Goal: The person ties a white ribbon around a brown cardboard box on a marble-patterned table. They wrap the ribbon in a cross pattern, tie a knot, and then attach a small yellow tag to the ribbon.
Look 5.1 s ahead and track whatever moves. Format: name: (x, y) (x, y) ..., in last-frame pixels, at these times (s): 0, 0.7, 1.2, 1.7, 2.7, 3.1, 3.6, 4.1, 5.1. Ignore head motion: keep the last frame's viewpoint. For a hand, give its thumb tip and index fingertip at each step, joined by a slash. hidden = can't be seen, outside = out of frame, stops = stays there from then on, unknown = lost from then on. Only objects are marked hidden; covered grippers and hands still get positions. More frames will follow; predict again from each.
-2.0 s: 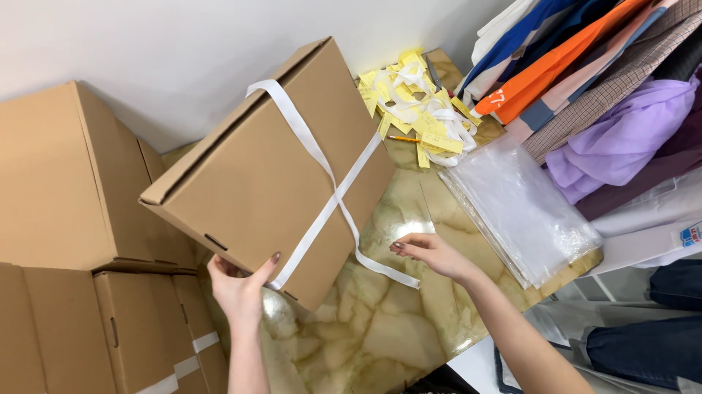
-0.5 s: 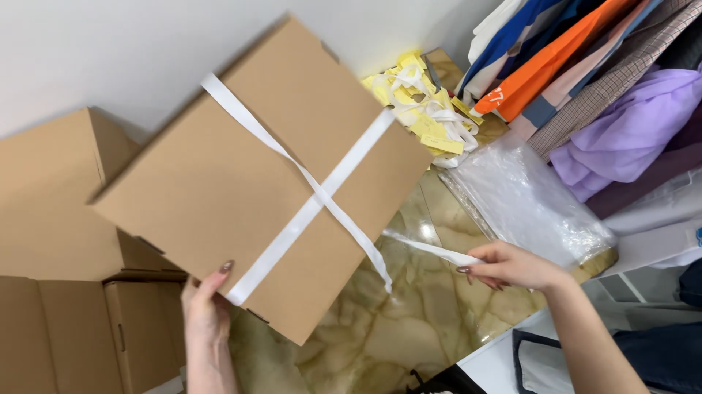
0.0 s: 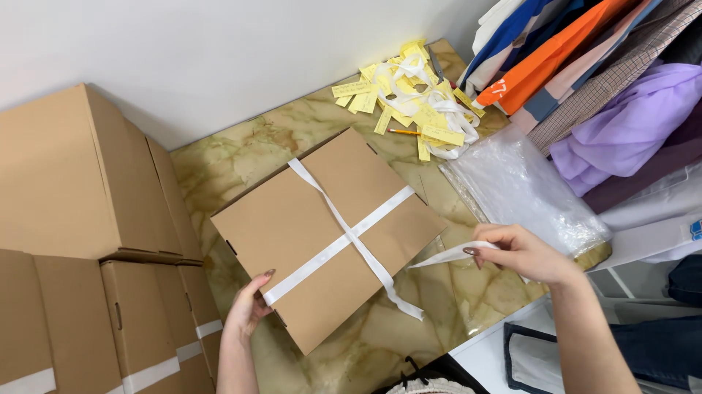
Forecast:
white ribbon: (351, 233) (341, 238) (339, 238) (335, 238) (336, 240) (342, 234) (345, 233) (347, 235) (331, 224)
left hand: (268, 277)/(273, 270) (340, 263)/(346, 235) (350, 252)/(353, 241) (347, 253)/(350, 245) (348, 250)/(349, 252) (363, 253)/(355, 263) (356, 252)/(348, 236) (327, 258)/(315, 257) (312, 237)/(313, 241)
right hand: (472, 249)/(479, 269) (435, 251)/(432, 267) (417, 245)/(397, 245) (412, 245)/(396, 251) (420, 223)/(406, 217) (401, 214)/(392, 205) (395, 207)/(387, 194) (403, 208)/(399, 192) (409, 232)/(402, 216)

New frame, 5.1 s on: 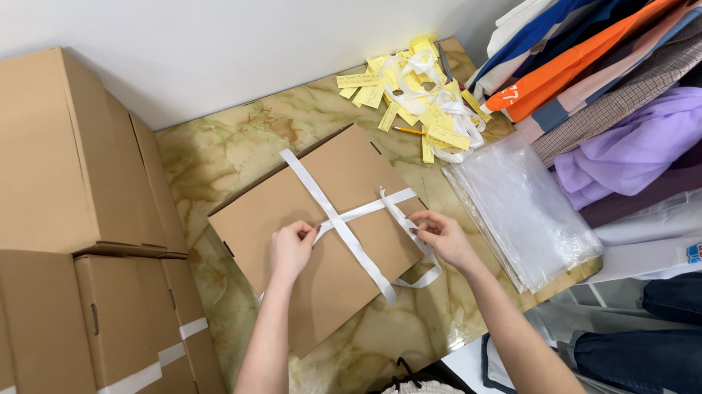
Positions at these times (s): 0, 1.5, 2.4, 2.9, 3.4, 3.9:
white ribbon: (337, 221) (355, 231) (344, 219) (338, 220) (330, 227) (330, 225)
left hand: (317, 235)/(317, 239) (416, 196)/(414, 195) (367, 152)/(367, 155) (345, 245)/(341, 262) (274, 305)/(246, 312) (265, 289)/(265, 299)
right hand: (416, 234)/(410, 218) (440, 217)/(438, 208) (416, 223)/(412, 215) (404, 221)/(396, 216) (380, 237)/(365, 237) (345, 244)/(353, 240)

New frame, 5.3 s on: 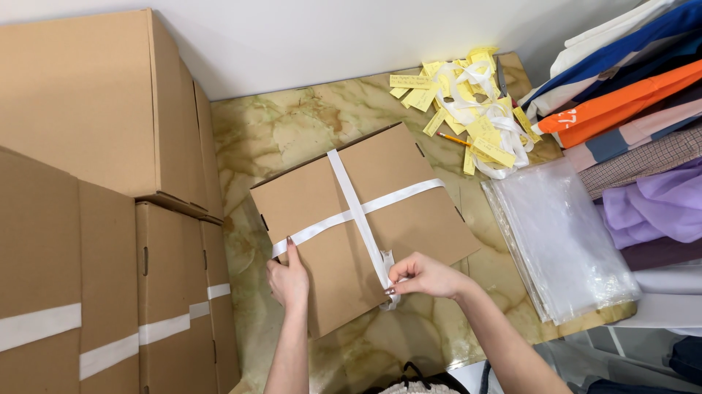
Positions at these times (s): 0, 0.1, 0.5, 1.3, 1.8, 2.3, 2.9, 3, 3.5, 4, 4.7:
white ribbon: (358, 211) (357, 212) (358, 214) (358, 221) (356, 223) (355, 225) (358, 227) stops
left hand: (289, 239)/(281, 263) (289, 239)/(280, 262) (307, 252)/(284, 250) (376, 267)/(374, 283) (379, 272)/(368, 290) (378, 271)/(368, 292) (372, 258)/(358, 257) (370, 248)/(353, 241) (423, 228)/(426, 227) (417, 221)/(416, 230) (414, 229)/(413, 233)
right hand: (389, 294)/(389, 294) (390, 299)/(391, 299) (393, 301)/(395, 303) (408, 224)/(398, 208) (397, 199)/(391, 187) (386, 184)/(378, 175) (399, 188)/(392, 172) (404, 185)/(396, 170) (411, 177)/(399, 159) (405, 214)/(403, 194) (419, 194)/(416, 194)

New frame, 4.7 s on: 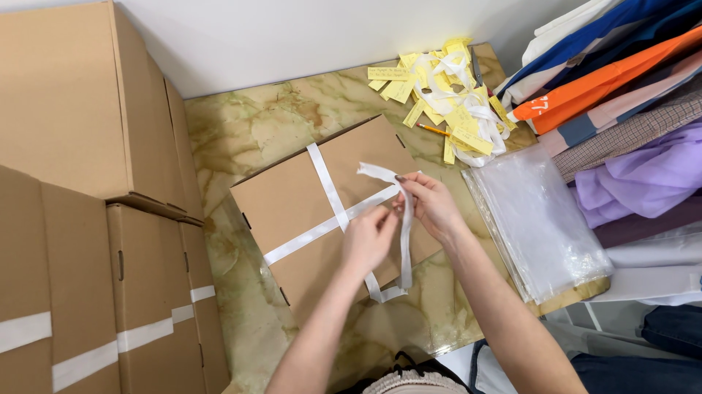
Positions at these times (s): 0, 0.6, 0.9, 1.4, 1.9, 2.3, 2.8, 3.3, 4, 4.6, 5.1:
left hand: (395, 217)/(394, 220) (355, 216)/(344, 208) (355, 215)/(348, 213) (356, 206)/(353, 207) (353, 203)/(344, 201) (352, 197)/(347, 206) (350, 192)/(349, 193) (343, 164)/(340, 161) (349, 242)/(346, 249) (342, 225)/(344, 230) (333, 225)/(321, 220)
right hand: (399, 182)/(396, 182) (418, 227)/(416, 229) (413, 235)/(412, 237) (391, 230)/(390, 233) (370, 212)/(369, 213) (364, 211)/(361, 210) (369, 209)/(368, 205) (351, 176)/(351, 177) (341, 169)/(345, 172) (358, 230)/(354, 221) (364, 218)/(362, 224)

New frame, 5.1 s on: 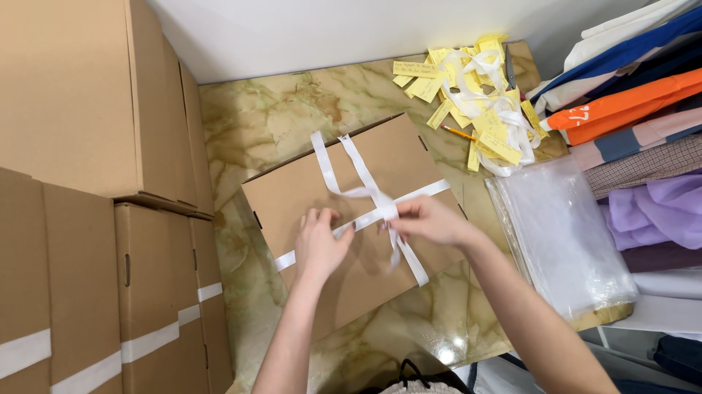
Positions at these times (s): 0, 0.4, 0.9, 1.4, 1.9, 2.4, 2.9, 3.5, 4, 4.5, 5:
white ribbon: (371, 216) (363, 225) (354, 226) (351, 226) (351, 225) (355, 227) (372, 216) (373, 212) (359, 215) (363, 218) (363, 222)
left hand: (351, 228)/(339, 222) (344, 241)/(335, 238) (342, 236)/(334, 234) (357, 250)/(345, 244) (363, 251)/(365, 252) (406, 297)/(403, 315) (410, 312)/(416, 309) (405, 245)/(410, 250) (385, 241)/(398, 251) (396, 250)/(407, 265) (392, 247)/(401, 257)
right hand: (387, 227)/(384, 233) (350, 180)/(348, 178) (353, 231)/(352, 229) (354, 229)/(347, 228) (353, 227)/(344, 225) (402, 249)/(370, 226) (411, 289)/(398, 285) (384, 195)/(382, 206) (369, 181)/(377, 181) (369, 162)/(377, 165) (368, 164)/(373, 165)

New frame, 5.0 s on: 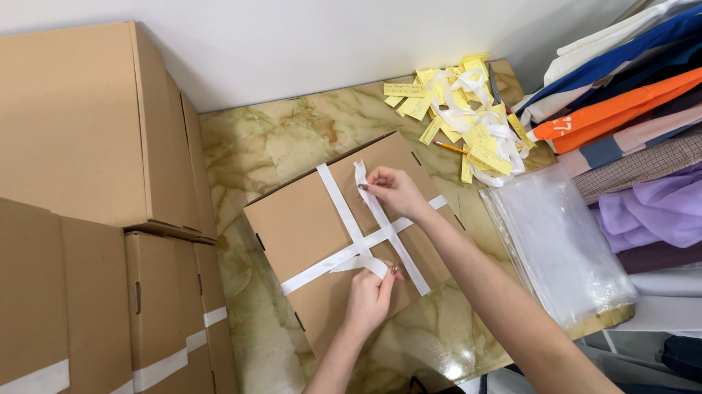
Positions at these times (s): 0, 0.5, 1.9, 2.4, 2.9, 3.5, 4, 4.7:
white ribbon: (362, 244) (376, 230) (370, 238) (364, 238) (365, 241) (371, 244) (370, 238) (362, 245)
left hand: (392, 268)/(402, 277) (389, 221)/(391, 228) (359, 209)/(342, 224) (350, 215)/(343, 230) (356, 239)/(351, 247) (365, 234)/(355, 245) (350, 235)/(345, 240) (315, 246)/(310, 251)
right hand: (363, 188)/(369, 189) (360, 209)/(362, 211) (378, 218)/(375, 207) (377, 247)/(367, 226) (362, 240)/(362, 241) (386, 240)/(385, 241) (416, 235)/(408, 232) (454, 238)/(454, 240)

